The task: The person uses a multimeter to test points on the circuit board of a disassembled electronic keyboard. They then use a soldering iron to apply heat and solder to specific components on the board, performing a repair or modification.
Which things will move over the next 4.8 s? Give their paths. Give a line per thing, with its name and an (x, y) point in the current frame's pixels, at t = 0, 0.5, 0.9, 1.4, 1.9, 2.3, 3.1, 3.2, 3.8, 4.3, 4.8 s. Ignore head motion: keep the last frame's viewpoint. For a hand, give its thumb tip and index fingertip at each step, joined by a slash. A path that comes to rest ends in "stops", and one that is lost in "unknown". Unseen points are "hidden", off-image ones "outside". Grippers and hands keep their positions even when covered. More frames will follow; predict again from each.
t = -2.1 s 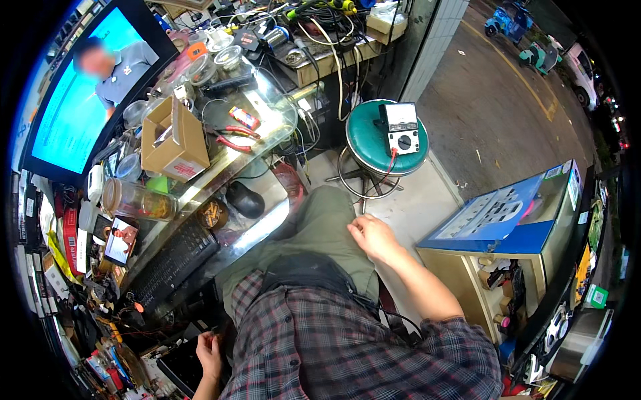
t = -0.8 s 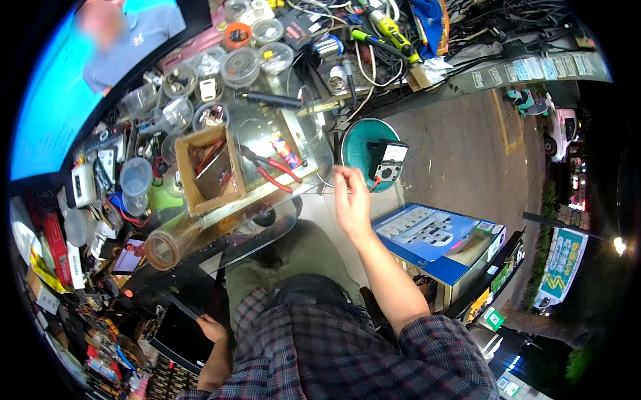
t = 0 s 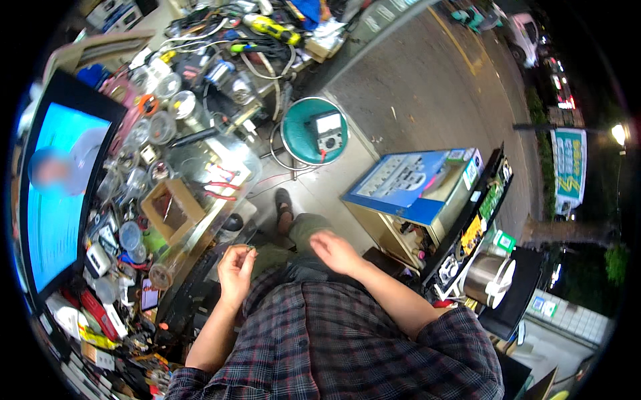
small red connector with green wires: hidden (343, 204) (422, 201) (441, 196) (456, 207) (479, 197) (494, 195) (494, 194) (490, 197) stops
left hand: (251, 254)/(248, 255) (341, 210)/(338, 208) (421, 202)/(421, 200) (440, 201)/(438, 202) (461, 200)/(455, 205) (482, 192)/(477, 198) (490, 196)/(495, 200) (490, 195)/(495, 200) (487, 196)/(493, 202) (489, 196)/(486, 197) (490, 194)/(488, 195)
right hand: (313, 242)/(313, 238) (351, 236)/(346, 237) (393, 238)/(388, 236) (429, 235)/(424, 232) (452, 229)/(449, 226) (479, 205)/(478, 204) (484, 195)/(483, 197) (487, 192)/(486, 194) (489, 204)/(485, 203) (489, 205)/(487, 202) (489, 198)/(489, 200)

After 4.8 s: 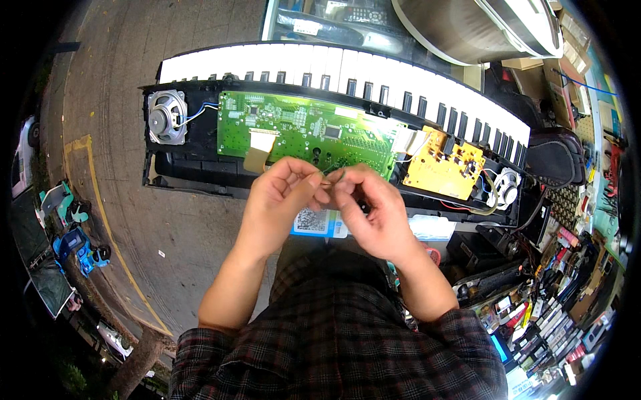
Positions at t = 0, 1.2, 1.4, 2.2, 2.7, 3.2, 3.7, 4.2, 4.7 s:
analog multimeter: (382, 290) (382, 290) (382, 290) (382, 290) (382, 290) (382, 290) (380, 283) (398, 289) (458, 328)
small red connector with green wires: (329, 181) (314, 213) (272, 201) hidden hidden hidden hidden hidden hidden
left hand: (313, 179)/(318, 176) (308, 220)/(305, 210) (282, 201)/(278, 194) (338, 25)/(337, 16) outside (394, 247)/(419, 249) (381, 240)/(394, 237) (388, 270)/(404, 260) (409, 327)/(435, 291)
right hand: (338, 194)/(338, 180) (322, 223)/(322, 202) (324, 179)/(326, 139) (359, 272)/(362, 255) (404, 281)/(408, 272) (362, 290)/(361, 286) (372, 288)/(375, 299) (386, 292)/(394, 295) (457, 350)/(479, 318)

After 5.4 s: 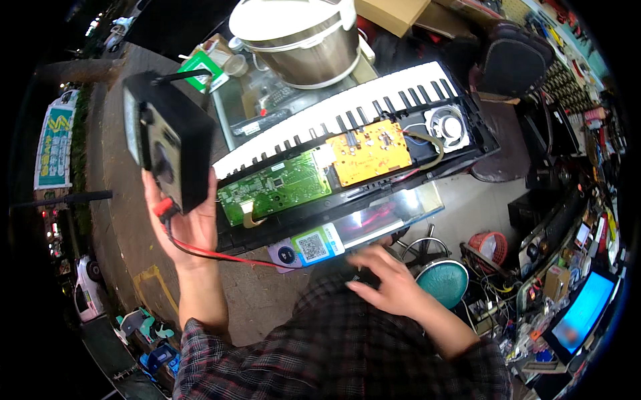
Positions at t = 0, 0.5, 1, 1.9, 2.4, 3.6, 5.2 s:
analog multimeter: (170, 140) (144, 104) (194, 113) (229, 120) stops
gray test probe with black lead: hidden hidden hidden (381, 194) (323, 234) (287, 211) (285, 210)
gray test probe with red lead: hidden hidden hidden (376, 213) (314, 230) (296, 282) (295, 284)
left hand: (144, 189)/(156, 155) (128, 133)/(138, 118) (178, 125)/(186, 119) (203, 135)/(200, 128) (305, 231)/(322, 220) (306, 290)/(307, 279) (307, 286)/(310, 277)
right hand: (345, 293)/(350, 260) (337, 296)/(352, 293) (487, 268)/(491, 268) (431, 206)/(401, 191) (320, 250)/(317, 232) (285, 201)/(276, 187) (282, 200)/(273, 185)

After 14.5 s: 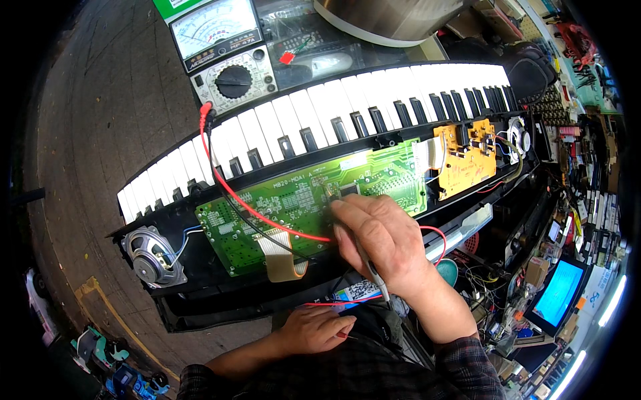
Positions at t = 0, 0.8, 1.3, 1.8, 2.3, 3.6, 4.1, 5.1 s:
gray test probe with black lead: (363, 250) (363, 249) (365, 250) (365, 247) (373, 249) (478, 317) (430, 308) (462, 45)
gray test probe with red lead: (332, 330) (331, 331) (331, 331) (334, 327) (339, 324) (492, 318) (437, 316) (441, 45)
left hand: (344, 327)/(353, 318) (346, 328)/(353, 319) (344, 335)/(345, 323) (346, 330)/(345, 320) (349, 329)/(351, 316) (469, 340)/(486, 291) (415, 331)/(401, 290) (102, 34)/(106, 7)
right hand: (340, 228)/(338, 204) (340, 227)/(341, 204) (343, 227)/(344, 204) (343, 227)/(343, 205) (347, 226)/(349, 203) (485, 322)/(477, 304) (444, 323)/(438, 308) (472, 57)/(462, 33)

